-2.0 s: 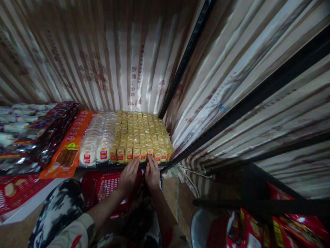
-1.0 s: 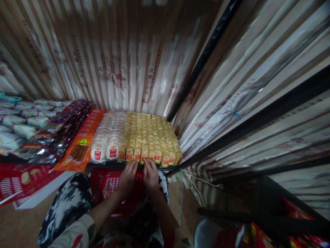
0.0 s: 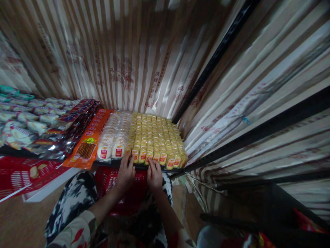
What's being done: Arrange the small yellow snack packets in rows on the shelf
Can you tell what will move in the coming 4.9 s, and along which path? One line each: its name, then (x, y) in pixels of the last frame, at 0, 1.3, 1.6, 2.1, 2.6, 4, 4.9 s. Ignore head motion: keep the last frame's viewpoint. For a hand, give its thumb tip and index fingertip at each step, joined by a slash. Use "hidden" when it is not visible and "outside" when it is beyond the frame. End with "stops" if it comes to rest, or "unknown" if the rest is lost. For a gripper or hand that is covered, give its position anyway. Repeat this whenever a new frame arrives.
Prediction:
left hand: (133, 166)/(135, 155) (139, 173)/(146, 165) (143, 174)/(150, 165) (147, 176)/(155, 169) (143, 181)/(151, 174) (125, 199)/(134, 190) (129, 197)/(137, 190)
right hand: (151, 167)/(149, 157) (165, 172)/(168, 162) (168, 171)/(169, 162) (170, 172)/(171, 163) (173, 172)/(178, 162) (167, 175)/(167, 165) (169, 169)/(174, 165)

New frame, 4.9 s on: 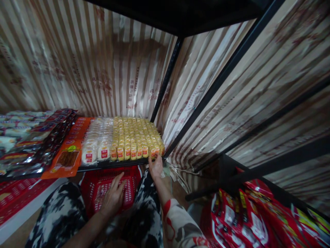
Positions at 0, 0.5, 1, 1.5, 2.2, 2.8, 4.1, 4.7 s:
left hand: (120, 188)/(127, 180) (134, 179)/(140, 172) (147, 167)/(148, 159) (148, 164)/(148, 157) (148, 163)/(150, 155) (152, 158)/(153, 152) (153, 161)/(154, 153) (154, 163)/(155, 157)
right hand: (151, 158)/(155, 153) (153, 158)/(157, 155) (153, 160)/(157, 156) (151, 161)/(155, 156) (152, 157)/(153, 157) (154, 154)/(152, 157) (156, 160)/(159, 150) (157, 162)/(156, 155)

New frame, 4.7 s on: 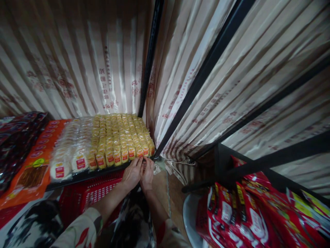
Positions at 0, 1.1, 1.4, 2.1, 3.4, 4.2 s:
left hand: (141, 167)/(143, 158) (120, 189)/(127, 180) (107, 213)/(116, 198) outside/(52, 242) (12, 207)/(31, 192) (50, 151)/(58, 146)
right hand: (145, 165)/(143, 156) (125, 180)/(121, 175) (114, 200)/(110, 194) (64, 243)/(64, 238) (38, 237)/(46, 230) (49, 166)/(48, 169)

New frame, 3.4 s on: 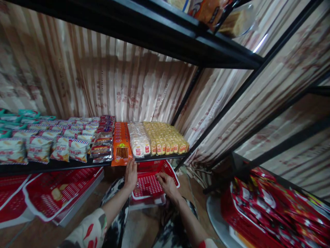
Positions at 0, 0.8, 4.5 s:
left hand: (134, 163)/(135, 159) (132, 140)/(131, 138) (132, 132)/(134, 134)
right hand: (157, 175)/(154, 177) (145, 146)/(141, 148) (141, 146)/(137, 141)

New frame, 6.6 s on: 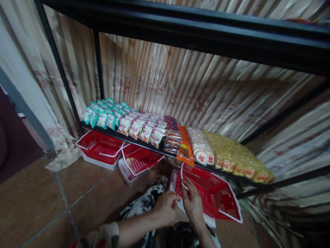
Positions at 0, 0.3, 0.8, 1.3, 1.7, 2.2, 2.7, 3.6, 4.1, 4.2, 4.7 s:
left hand: (174, 206)/(181, 202) (155, 213)/(163, 213) (113, 181)/(119, 181) (94, 164)/(101, 163) (83, 159)/(90, 159) (86, 150)/(90, 150) (108, 133)/(113, 130) (111, 129)/(116, 125) stops
right hand: (184, 188)/(181, 181) (173, 189)/(170, 184) (134, 153)/(134, 147) (110, 123)/(111, 120) (107, 106)/(108, 104) (124, 127)/(127, 124) (126, 129)/(130, 126) (125, 129)/(129, 127) (122, 116)/(122, 112) (121, 113)/(121, 112) (122, 110)/(124, 112)

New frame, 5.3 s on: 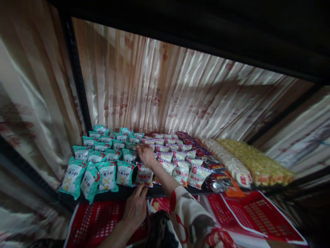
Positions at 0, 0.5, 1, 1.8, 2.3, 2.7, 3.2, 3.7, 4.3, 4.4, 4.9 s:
white snack bag with striped edges: (165, 170) (165, 170) (165, 170) (165, 170) (165, 170) (165, 170) (165, 170) (164, 170) (160, 170) stops
left hand: (141, 198)/(148, 187) (145, 194)/(149, 180) (151, 191)/(153, 178) (157, 175)/(154, 168) (158, 179)/(156, 173) (160, 182)/(159, 173) (163, 193)/(167, 179) (160, 192)/(162, 177) (160, 197)/(164, 180) (160, 198)/(166, 182) (158, 198)/(165, 183)
right hand: (138, 147)/(138, 151) (149, 152)/(148, 158) (153, 147)/(152, 150) (152, 143)/(152, 146) (151, 140)/(151, 143) (165, 139)/(162, 144) (172, 174)/(175, 164) (165, 170)/(173, 162) (166, 165)/(171, 159) (166, 162)/(171, 156) (166, 157)/(168, 153)

